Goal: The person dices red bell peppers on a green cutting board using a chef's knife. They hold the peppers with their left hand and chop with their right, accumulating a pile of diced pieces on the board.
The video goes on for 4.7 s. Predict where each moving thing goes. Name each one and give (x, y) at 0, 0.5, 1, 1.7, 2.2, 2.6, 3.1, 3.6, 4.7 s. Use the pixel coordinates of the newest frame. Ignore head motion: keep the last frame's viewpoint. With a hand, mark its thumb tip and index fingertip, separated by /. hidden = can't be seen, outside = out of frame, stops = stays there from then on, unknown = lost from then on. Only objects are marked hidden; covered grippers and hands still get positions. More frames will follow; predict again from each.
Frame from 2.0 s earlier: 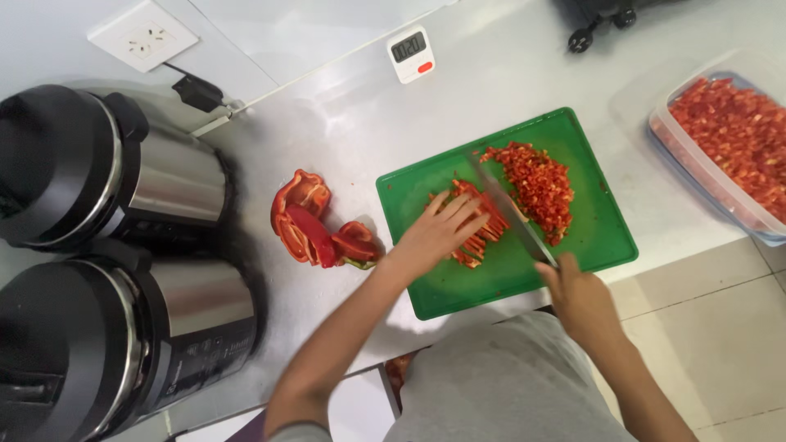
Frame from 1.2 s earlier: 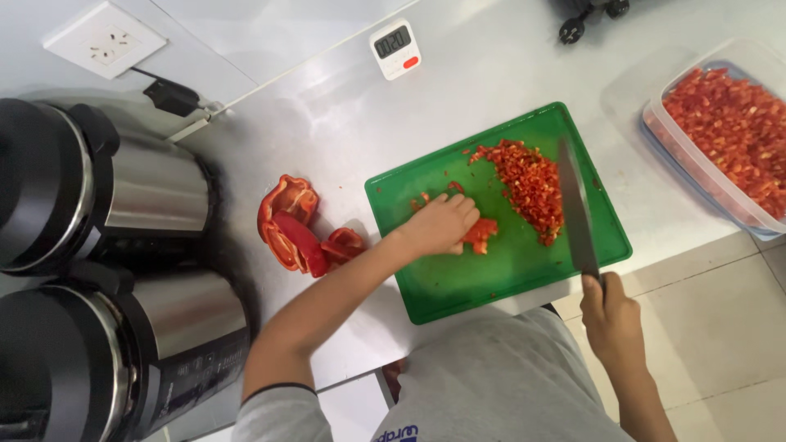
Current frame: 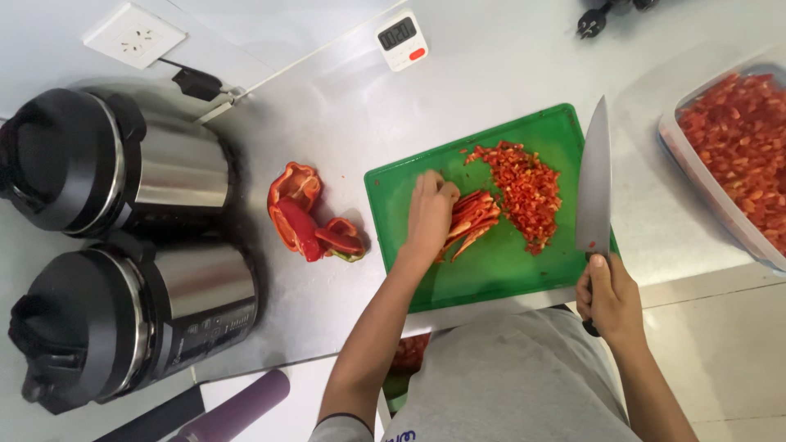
chef's knife with black handle: (594, 206) (544, 218) (509, 223) (506, 207) (497, 216) (506, 224) (494, 201) (491, 216) (505, 213)
bunch of red pepper strips: (467, 219) (462, 218) (463, 222) (468, 227) (463, 229) (465, 230) (461, 233) stops
left hand: (453, 199)/(454, 193) (462, 198)/(460, 192) (495, 231)/(473, 197) (500, 240)/(478, 205) (498, 238)/(479, 210) (497, 243)/(476, 207) (493, 242)/(475, 208) (493, 238)/(476, 210) (507, 239)/(476, 213)
right hand: (597, 254)/(588, 278) (558, 260)/(567, 272) (531, 270)/(554, 277) (516, 249)/(540, 260) (509, 253)/(534, 263) (521, 269)/(547, 274) (501, 239)/(525, 245) (500, 250)/(525, 259) (516, 255)/(540, 263)

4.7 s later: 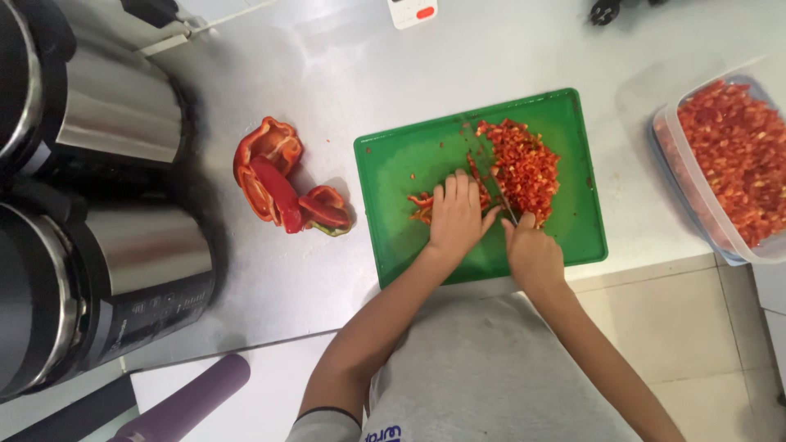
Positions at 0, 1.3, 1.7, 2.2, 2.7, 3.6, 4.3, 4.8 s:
chef's knife with black handle: (497, 184) (492, 196) (486, 175) (475, 183) (476, 196) stops
left hand: (498, 210)/(470, 183) (483, 211)/(468, 181) (482, 212)/(469, 176) (480, 212)/(466, 183) (481, 216)/(465, 190) (478, 216)/(460, 191) (478, 217)/(459, 197) (476, 221)/(452, 178)
right hand: (506, 227)/(527, 234) (505, 239)/(530, 247) (492, 214)/(517, 217) (487, 218)/(512, 223) (492, 236)/(516, 241) (491, 233)/(515, 239) (485, 233)/(511, 237) (498, 234)/(522, 238)

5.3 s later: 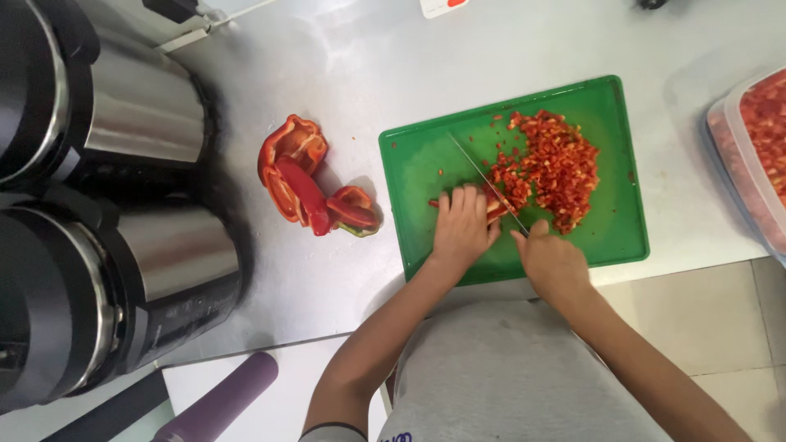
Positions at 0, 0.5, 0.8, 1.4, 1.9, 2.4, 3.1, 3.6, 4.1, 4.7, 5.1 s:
chef's knife with black handle: (499, 196) (495, 198) (493, 187) (490, 187) (488, 199) (500, 191) (548, 189) (526, 194) (517, 191) (514, 191) (525, 209)
bunch of red pepper strips: (469, 206) (467, 205) (468, 205) (468, 201) (466, 205) (466, 211) (448, 210) stops
left hand: (495, 220)/(477, 194) (494, 218)/(476, 195) (493, 219)/(475, 194) (496, 219)/(478, 199) (496, 218)/(477, 201) (494, 217)/(473, 190) (510, 206)/(517, 194) (511, 202)/(509, 199) stops
right hand: (513, 234)/(540, 241) (515, 243)/(542, 248) (506, 226)/(533, 230) (504, 227)/(531, 231) (509, 241)/(537, 244) (514, 221)/(538, 225) (560, 230)/(573, 239) (538, 248)/(562, 257) (529, 238)/(552, 246) (526, 239)/(548, 247) (540, 258)/(561, 265)

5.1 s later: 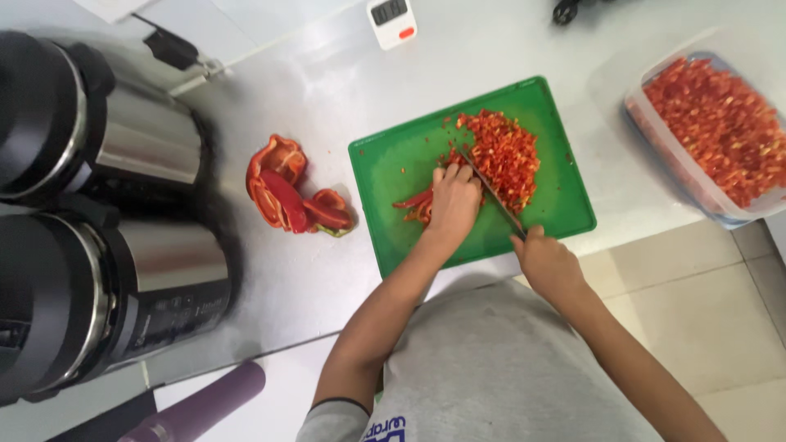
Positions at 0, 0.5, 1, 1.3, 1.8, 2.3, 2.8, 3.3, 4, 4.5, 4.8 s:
chef's knife with black handle: (495, 196) (488, 184) (497, 176) (514, 194) (523, 203) (557, 208) (531, 193) (478, 212) (461, 195) (460, 196) (448, 178)
bunch of red pepper strips: (421, 206) (421, 206) (421, 206) (421, 206) (421, 206) (421, 206) (421, 206) (429, 200) (438, 200) stops
left hand: (476, 187)/(474, 190) (478, 187)/(476, 180) (502, 219)/(533, 194) (484, 198)/(513, 172) (513, 229)/(557, 203) (481, 180)/(485, 164) (474, 186)/(477, 165) (452, 206)/(419, 175) (453, 205)/(430, 179) (455, 210)/(434, 183) (455, 210)/(437, 185)
right hand: (514, 240)/(535, 246) (503, 216)/(527, 214) (524, 228)/(546, 220) (542, 243)/(564, 236) (558, 250)/(582, 243) (601, 257)/(600, 270) (575, 238)/(556, 253) (503, 256)/(519, 249) (488, 239)/(509, 238) (488, 237)/(515, 238) (470, 216)/(492, 216)

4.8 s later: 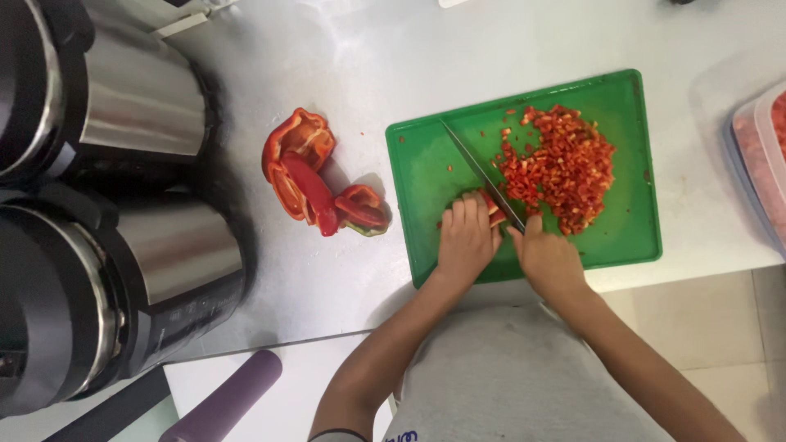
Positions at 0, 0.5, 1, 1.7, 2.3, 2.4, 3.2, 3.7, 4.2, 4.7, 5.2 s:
chef's knife with black handle: (493, 189) (499, 209) (508, 217) (515, 205) (501, 186) (505, 197) (507, 200) (502, 214) (495, 206) (496, 211) (492, 212)
left hand: (496, 228)/(481, 198) (500, 227)/(481, 196) (497, 229)/(477, 198) (510, 215)/(492, 192) (504, 221)/(487, 193) (504, 218)/(486, 190) (504, 224)/(485, 198) (501, 220)/(482, 201) (503, 222)/(482, 201) (498, 227)/(467, 199) (492, 222)/(477, 208)
right hand: (512, 237)/(537, 239) (523, 258)/(552, 262) (530, 258)/(558, 263) (534, 249)/(563, 254) (519, 233)/(546, 235) (526, 241)/(553, 242) (527, 238)/(551, 237) (527, 262)/(552, 263) (518, 250)/(545, 251) (523, 259)/(550, 259) (517, 251)/(544, 252)

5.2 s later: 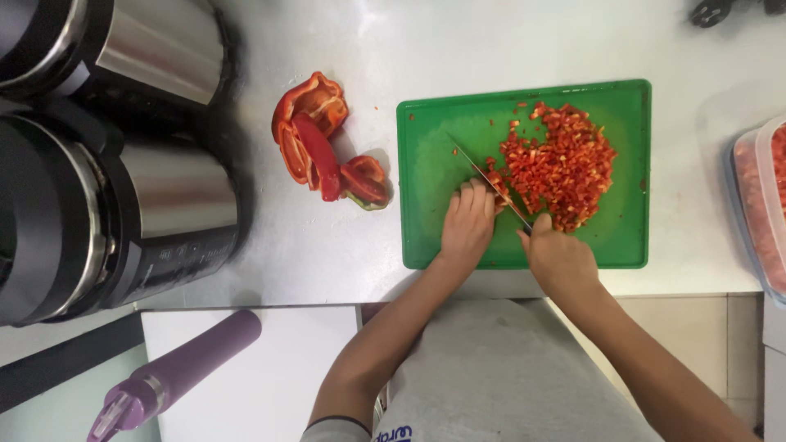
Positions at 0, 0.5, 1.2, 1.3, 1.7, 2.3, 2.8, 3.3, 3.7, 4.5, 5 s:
chef's knife with black handle: (499, 193) (511, 184) (502, 199) (498, 195) (493, 177) (481, 185) (503, 200) (506, 200) (497, 200) (496, 195) (482, 186)
bunch of red pepper strips: (485, 196) (490, 198) (487, 195) (485, 192) (482, 189) (479, 196) (481, 193) (482, 190) (481, 193) (477, 196) (469, 191)
left hand: (498, 202)/(485, 186) (506, 213)/(483, 179) (495, 208)/(496, 193) (493, 207)/(495, 193) (490, 210)/(492, 195) (491, 212)/(490, 197) (491, 208)/(486, 198) (490, 204)/(485, 197) (490, 206)/(487, 198) (488, 210)/(482, 205) (484, 209)/(481, 204)
right hand: (518, 234)/(544, 237) (527, 228)/(553, 228) (519, 238)/(545, 240) (517, 237)/(543, 242) (508, 219)/(534, 218) (502, 225)/(529, 225) (525, 246)/(550, 245) (527, 248)/(556, 251) (509, 233)/(536, 236) (517, 239)/(543, 239) (501, 228)/(526, 228)

